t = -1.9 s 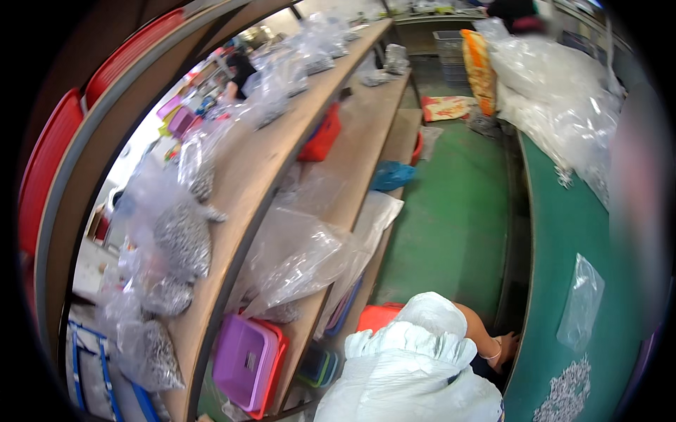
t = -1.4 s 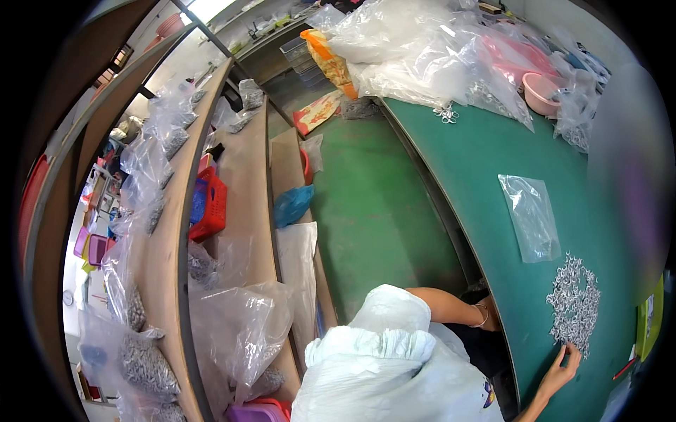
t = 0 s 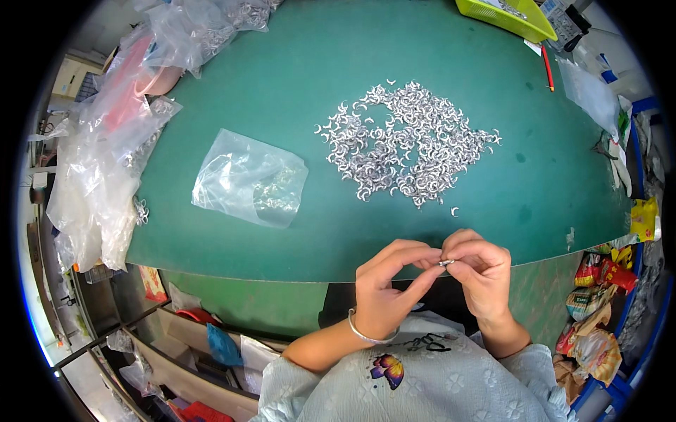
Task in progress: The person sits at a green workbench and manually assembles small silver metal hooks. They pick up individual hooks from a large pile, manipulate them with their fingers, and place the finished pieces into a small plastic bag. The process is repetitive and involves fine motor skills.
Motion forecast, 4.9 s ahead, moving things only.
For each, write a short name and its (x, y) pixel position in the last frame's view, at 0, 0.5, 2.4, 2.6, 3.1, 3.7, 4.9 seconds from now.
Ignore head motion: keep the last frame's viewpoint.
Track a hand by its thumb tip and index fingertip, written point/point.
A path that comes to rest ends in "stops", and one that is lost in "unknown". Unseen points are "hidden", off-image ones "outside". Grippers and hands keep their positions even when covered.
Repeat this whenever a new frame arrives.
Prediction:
small curved silver hook: (446, 263) (436, 266) (438, 277) (437, 277) (440, 278) (468, 284) (483, 306)
left hand: (434, 270)/(434, 251) (425, 272)/(426, 259) (431, 284)/(431, 268) (430, 284)/(430, 268) (429, 285)/(432, 269) (452, 290)/(460, 273) (465, 311)/(474, 300)
right hand: (446, 268)/(448, 255) (437, 272)/(436, 261) (434, 281)/(440, 270) (434, 281)/(441, 272) (436, 282)/(442, 274) (460, 285)/(471, 280) (479, 299)/(484, 297)

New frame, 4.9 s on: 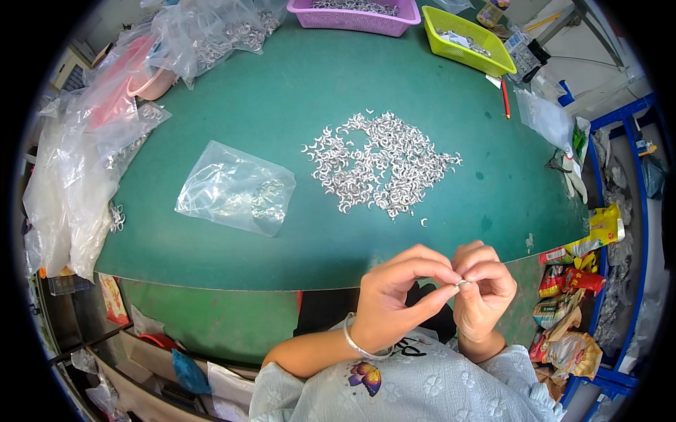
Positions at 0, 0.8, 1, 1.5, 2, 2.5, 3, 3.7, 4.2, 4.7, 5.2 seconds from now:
small curved silver hook: (463, 283) (452, 273) (451, 270) (414, 263) (361, 259) (370, 253) hidden hidden hidden hidden hidden
small curved silver hook: hidden hidden hidden hidden hidden (431, 205) (421, 250) (425, 261) (429, 263) stops
left hand: (448, 291)/(455, 277) (439, 280)/(443, 265) (439, 275)/(442, 263) (410, 270)/(409, 257) (371, 258)/(378, 249) (389, 254)/(390, 243) (415, 262)/(414, 244) (414, 268)/(416, 252) (417, 274)/(419, 259) stops
right hand: (458, 278)/(462, 276) (461, 274)/(453, 270) (462, 265)/(452, 269) (418, 263)/(420, 264) (415, 206)/(415, 197) (432, 208)/(433, 204) (425, 249)/(422, 242) (421, 265)/(423, 255) (428, 263)/(427, 255) (429, 264)/(427, 256) (428, 267)/(423, 260)

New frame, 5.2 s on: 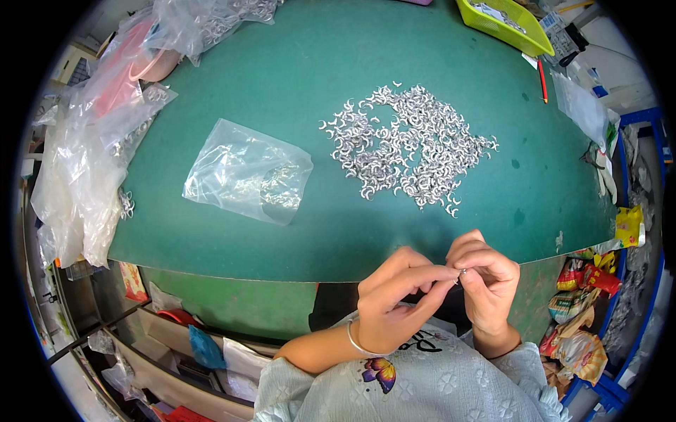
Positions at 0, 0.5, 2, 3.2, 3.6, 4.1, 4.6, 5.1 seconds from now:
small curved silver hook: (463, 272) (457, 266) (444, 243) (448, 259) (429, 259) hidden hidden hidden
small bunch of silver hooks: hidden hidden (407, 245) (413, 258) (424, 265) hidden hidden hidden
left hand: (443, 279)/(450, 267) (444, 276)/(449, 265) (437, 251)/(439, 226) (443, 267)/(444, 254) (424, 248)/(426, 257) (423, 246)/(437, 239) stops
right hand: (457, 273)/(453, 265) (454, 271)/(456, 256) (447, 245)/(440, 241) (446, 262)/(451, 252) (470, 213)/(469, 205) (449, 203)/(453, 195) (451, 206)/(459, 199) (451, 211)/(457, 205)

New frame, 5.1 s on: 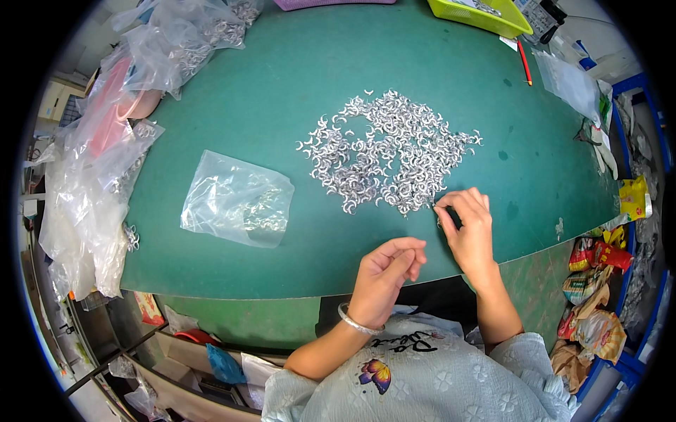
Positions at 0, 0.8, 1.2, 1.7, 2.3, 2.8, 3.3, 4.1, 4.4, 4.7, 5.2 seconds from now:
small curved silver hook: (434, 206) hidden hidden hidden (445, 268) (445, 271) (444, 265) (431, 259) (418, 261) hidden hidden
small curved silver hook: hidden hidden hidden hidden hidden hidden hidden hidden hidden (429, 199) (423, 246)
small bunch of silver hooks: hidden hidden hidden hidden (409, 274) (405, 282) (405, 272) hidden hidden hidden (396, 258)
left hand: (412, 253)/(423, 244) (413, 197)/(409, 199) (404, 178)/(399, 172) (434, 194)/(430, 180) (440, 278)/(439, 264) (436, 282)/(436, 265) (435, 274)/(436, 259) (418, 253)/(431, 267) (412, 257)/(415, 259) (399, 252)/(408, 238) (417, 257)/(419, 241)
right hand: (439, 212)/(444, 204) (427, 196)/(431, 186) (403, 186)/(403, 174) (429, 212)/(424, 197) (446, 272)/(452, 261) (443, 271)/(449, 261) (442, 268)/(446, 256) (442, 249)/(442, 240) (422, 214)/(424, 189) (435, 202)/(436, 195) (426, 256)/(427, 248)

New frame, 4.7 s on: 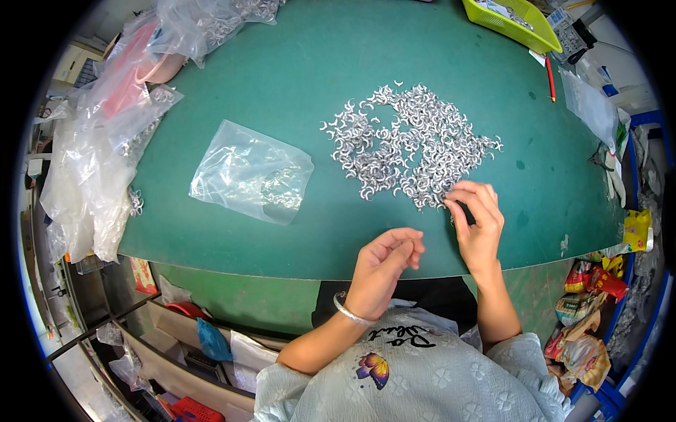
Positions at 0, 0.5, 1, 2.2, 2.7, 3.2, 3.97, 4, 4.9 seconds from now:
small curved silver hook: (445, 198) (435, 244) (440, 258) (425, 263) hidden hidden hidden hidden hidden
small curved silver hook: hidden hidden hidden hidden (449, 201) (443, 234) (447, 261) (447, 261) (450, 270)
small bunch of silver hooks: hidden (407, 252) (403, 261) (424, 268) (407, 259) (406, 245) (407, 266) stops
left hand: (410, 246)/(421, 234) (429, 253)/(432, 238) (434, 265)/(435, 252) (420, 242)/(425, 261) (428, 255)/(422, 257) (429, 247)/(431, 232) (438, 271)/(441, 254) (438, 271)/(442, 255) (441, 276)/(443, 264)
right hand: (450, 202)/(453, 196) (437, 254)/(440, 246) (443, 262)/(453, 244) (450, 205)/(454, 189) (452, 203)/(455, 198) (447, 233)/(448, 224) (445, 263)/(451, 250) (445, 263)/(452, 250) (444, 275)/(455, 258)

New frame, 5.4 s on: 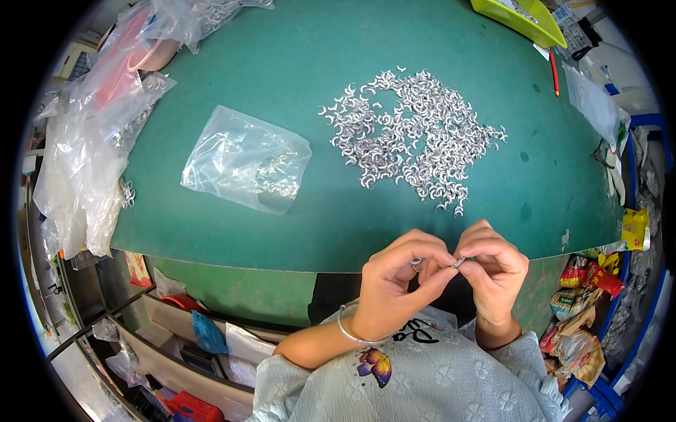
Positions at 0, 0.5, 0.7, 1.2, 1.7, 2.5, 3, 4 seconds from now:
small curved silver hook: (458, 263) (459, 262) (456, 265) (416, 247) hidden hidden hidden hidden
small curved silver hook: hidden hidden hidden hidden (452, 203) (448, 257) (449, 257) (456, 261)
small bunch of silver hooks: (416, 264) (425, 260) (421, 262) (412, 247) (405, 235) (409, 254) hidden hidden
left hand: (450, 273)/(452, 260) (445, 272)/(448, 261) (451, 274)/(453, 262) (415, 248)/(420, 244) (425, 235)/(429, 216) (441, 266)/(447, 247) (438, 261)/(437, 251) (443, 269)/(447, 258)
right hand: (451, 267)/(460, 250) (452, 268)/(458, 255) (453, 266)/(456, 258) (442, 199)/(450, 174) (455, 202)/(454, 191) (451, 253)/(446, 246) (447, 264)/(451, 252) (454, 262)/(453, 254)

